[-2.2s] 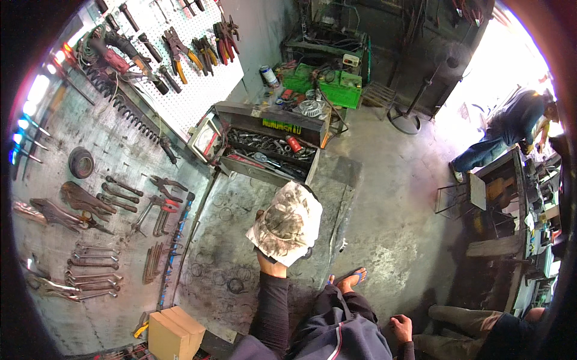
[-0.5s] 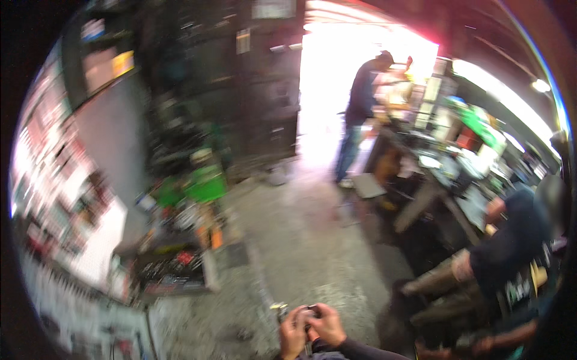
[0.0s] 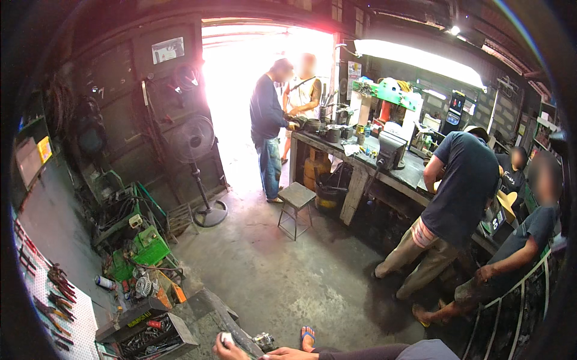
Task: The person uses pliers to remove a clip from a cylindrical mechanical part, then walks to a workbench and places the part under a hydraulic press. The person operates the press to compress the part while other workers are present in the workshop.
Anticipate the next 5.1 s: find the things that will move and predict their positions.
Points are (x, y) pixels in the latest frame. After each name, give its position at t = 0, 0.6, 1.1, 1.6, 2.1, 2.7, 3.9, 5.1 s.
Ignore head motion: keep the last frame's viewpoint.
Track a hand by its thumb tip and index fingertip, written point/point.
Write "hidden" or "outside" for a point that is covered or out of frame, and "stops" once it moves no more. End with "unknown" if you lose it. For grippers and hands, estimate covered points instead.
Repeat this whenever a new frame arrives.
round metal mechanical part: hidden hidden hidden hidden hidden (331, 203) (348, 143) (352, 124)
short steel rod: hidden hidden hidden hidden hidden (316, 200) hidden (368, 127)
left hand: (227, 340)/(221, 336) outside outside outside (287, 301)/(270, 293) (316, 205)/(319, 205) (350, 148)/(346, 142) (358, 129)/(352, 122)
right hand: (264, 354)/(257, 356) (327, 324)/(325, 326) (344, 295)/(344, 295) (357, 309)/(360, 309) (321, 264)/(317, 265) (328, 202)/(332, 195) (346, 141)/(351, 139) (370, 128)/(371, 128)

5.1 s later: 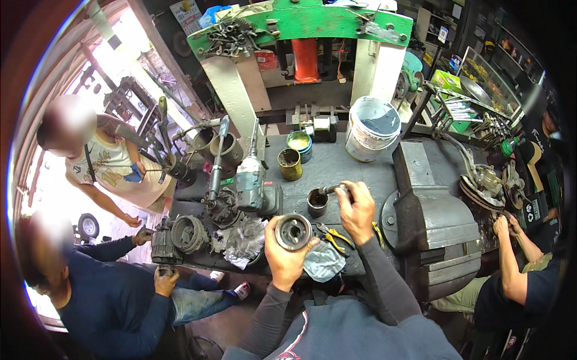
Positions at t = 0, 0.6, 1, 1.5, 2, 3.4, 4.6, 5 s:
round metal mechanical part: (293, 231) (316, 189) (317, 196) (319, 196) (329, 219) (321, 259) (312, 261) (318, 259)
short steel rod: (332, 189) (379, 270) (377, 263) (372, 256) (374, 242) hidden (426, 270) (433, 263)
left hand: (320, 239)/(286, 218) (334, 200)/(311, 180) (331, 208)/(311, 184) (333, 208)/(314, 185) (342, 226)/(327, 204) (333, 266)/(317, 244) (327, 271)/(314, 247) (331, 269)/(319, 246)
right hand: (340, 191)/(344, 186) (386, 267)/(390, 260) (380, 263)/(382, 256) (378, 256)/(380, 249) (384, 247)/(387, 234) (323, 269)/(326, 258) (421, 260)/(439, 249) (423, 257)/(439, 249)

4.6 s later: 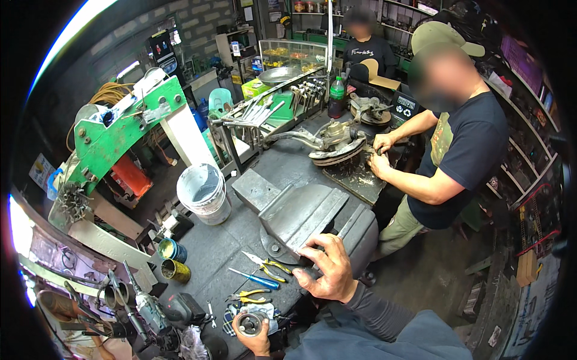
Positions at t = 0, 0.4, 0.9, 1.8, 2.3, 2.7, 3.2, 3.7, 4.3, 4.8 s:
round metal mechanical part: (250, 324) (252, 319) (243, 307) outside outside hidden hidden hidden hidden hidden
short steel rod: (308, 273) (311, 261) (238, 303) outside outside hidden hidden hidden hidden hidden
left hand: (267, 321)/(241, 314) (269, 317)/(244, 310) (260, 301)/(236, 300) outside outside unknown
right hand: (296, 270)/(302, 250) (299, 265)/(305, 247) (303, 260)/(304, 251) outside/(324, 357) outside outside unknown

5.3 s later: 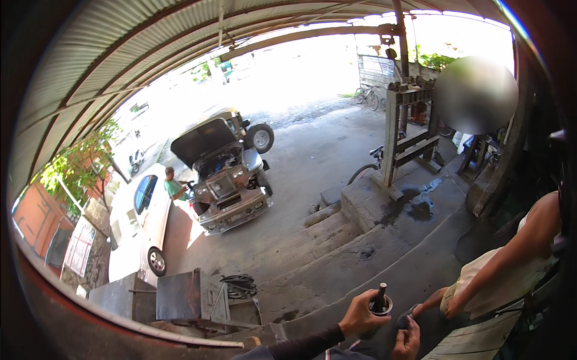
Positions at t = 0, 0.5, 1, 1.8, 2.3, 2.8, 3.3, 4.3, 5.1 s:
round metal mechanical part: (380, 305) (399, 222) (422, 186) (500, 169) (535, 199) (557, 224) hidden hidden hidden
short steel rod: (380, 295) (397, 215) (422, 179) (502, 165) (537, 196) (558, 224) hidden hidden hidden
hollow steel sleeve: (370, 328) (398, 242) (424, 201) (498, 177) (532, 201) (553, 222) hidden hidden hidden
left hand: (388, 315)/(383, 302) (409, 230)/(402, 223) (429, 193)/(426, 189) (502, 175)/(502, 174) (527, 186)/(526, 185) (555, 227)/(556, 227) unknown
right hand: (401, 333)/(408, 317) (434, 246)/(437, 240) (458, 219)/(461, 216) (510, 205)/(510, 208) (527, 223)/(527, 228) (550, 259)/(549, 265) unknown

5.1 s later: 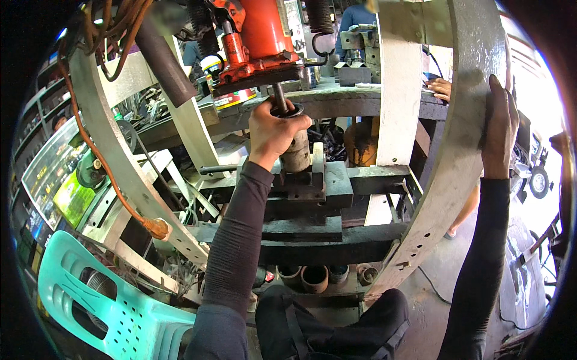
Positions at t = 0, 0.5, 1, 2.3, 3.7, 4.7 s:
short steel rod: (279, 97) (286, 91) (284, 91) (273, 95) (293, 95) (285, 91)
hollow steel sleeve: (295, 151) (299, 144) (297, 141) (281, 144) (299, 141) (292, 146)
left hand: (308, 118)/(292, 113) (311, 111)/(296, 109) (307, 110)/(293, 108) (275, 120)/(277, 102) (226, 172)/(230, 169) (218, 176)/(224, 170)
right hand: (495, 82)/(488, 78) (489, 94)/(492, 75) (489, 91)/(491, 77) (276, 143)/(290, 106) (289, 143)/(304, 101) (283, 148)/(298, 104)

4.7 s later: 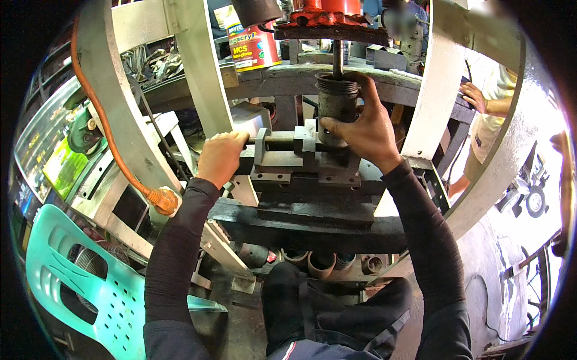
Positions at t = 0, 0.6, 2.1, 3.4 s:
right hand: (326, 120)/(349, 76) (328, 121)/(351, 78) (327, 117)/(350, 75) (328, 128)/(340, 100)

